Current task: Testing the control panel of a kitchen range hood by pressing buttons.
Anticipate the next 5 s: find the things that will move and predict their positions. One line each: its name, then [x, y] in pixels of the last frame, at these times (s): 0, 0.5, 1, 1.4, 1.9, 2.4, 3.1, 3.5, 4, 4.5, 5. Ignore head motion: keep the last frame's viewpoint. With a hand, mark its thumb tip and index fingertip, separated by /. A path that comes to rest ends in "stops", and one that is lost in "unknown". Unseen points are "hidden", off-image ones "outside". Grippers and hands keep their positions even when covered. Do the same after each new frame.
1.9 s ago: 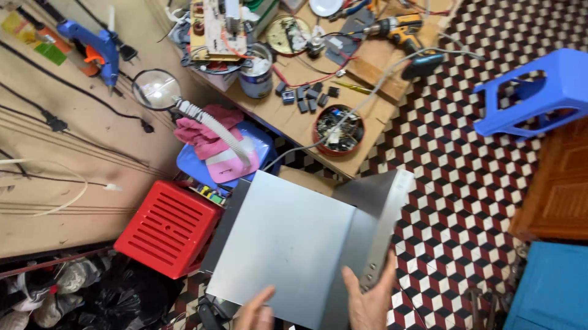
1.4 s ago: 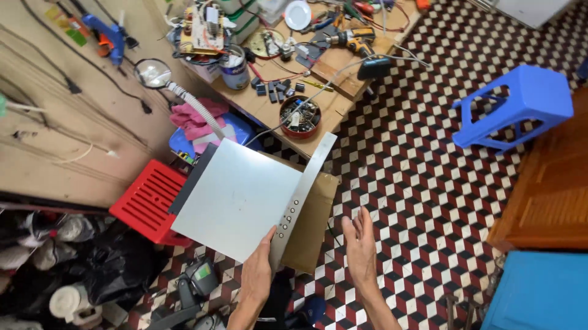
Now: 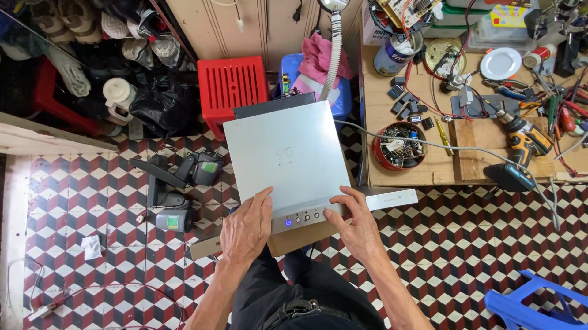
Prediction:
stainless steel range hood: [289, 167] [288, 164] [290, 161] [289, 159] [285, 160] [281, 157] [290, 156] stops
right hand: [327, 212]/[331, 203] [342, 208]/[339, 193] [374, 205]/[371, 205] [358, 220]/[367, 194] [359, 223]/[363, 197] [364, 223]/[371, 197] [360, 219]/[363, 193] stops

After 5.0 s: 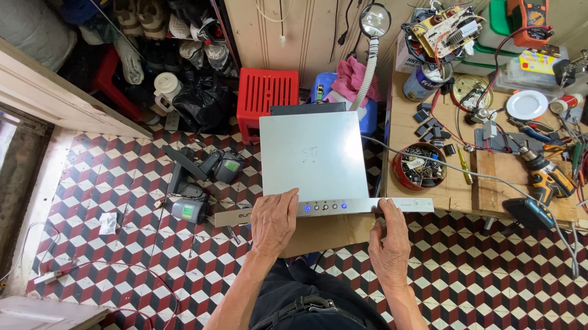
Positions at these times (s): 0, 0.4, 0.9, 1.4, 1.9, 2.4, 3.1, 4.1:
left hand: [294, 198]/[294, 190] [294, 198]/[295, 191] [295, 197]/[295, 191] [295, 198]/[295, 192] [295, 198]/[294, 192] [313, 210]/[298, 199] [316, 212]/[297, 200] [312, 217]/[301, 195]

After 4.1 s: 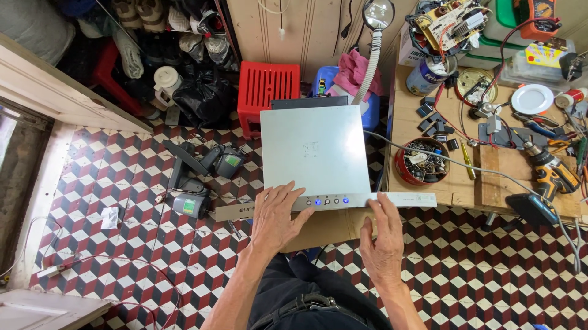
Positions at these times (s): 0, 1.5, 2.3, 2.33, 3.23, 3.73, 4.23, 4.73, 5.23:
stainless steel range hood: [315, 159] [318, 156] [317, 154] [317, 154] [299, 153] [302, 157] [306, 161] [316, 158] [313, 158]
left hand: [311, 211]/[300, 189] [308, 211]/[300, 188] [304, 211]/[296, 188] [305, 211]/[297, 188] [287, 207]/[288, 192] unknown
right hand: [368, 221]/[374, 200] [329, 236]/[328, 208] stops

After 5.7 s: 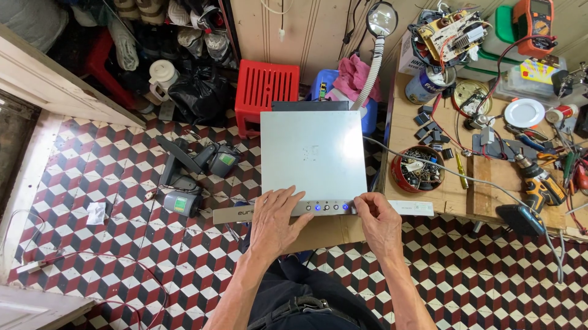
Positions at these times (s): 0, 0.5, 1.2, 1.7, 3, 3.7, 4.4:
right hand: [357, 200]/[357, 201] [345, 228]/[345, 218] [325, 240]/[328, 237] [325, 239]/[328, 238] [318, 245]/[326, 232] [320, 245]/[328, 238] [329, 241]/[336, 235]

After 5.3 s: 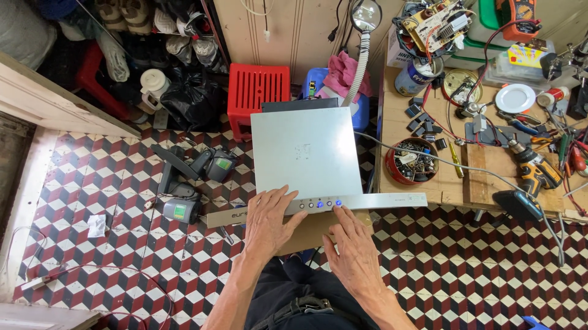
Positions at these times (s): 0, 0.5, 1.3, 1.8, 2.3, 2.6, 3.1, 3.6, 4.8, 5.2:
left hand: [304, 214]/[294, 192] [304, 213]/[294, 191] [304, 214]/[293, 192] [303, 215]/[293, 193] [303, 213]/[293, 191] [294, 197]/[290, 184] [287, 183]/[291, 177] [296, 203]/[293, 181] [294, 196]/[295, 183] [294, 203]/[292, 184]
right hand: [327, 237]/[334, 232] [326, 237]/[334, 231] [321, 236]/[328, 229] [321, 236]/[327, 228] [377, 219]/[384, 213] [394, 210]/[402, 198] [364, 209]/[367, 190] [328, 222]/[337, 189] [344, 224]/[356, 194] [341, 222]/[359, 195]

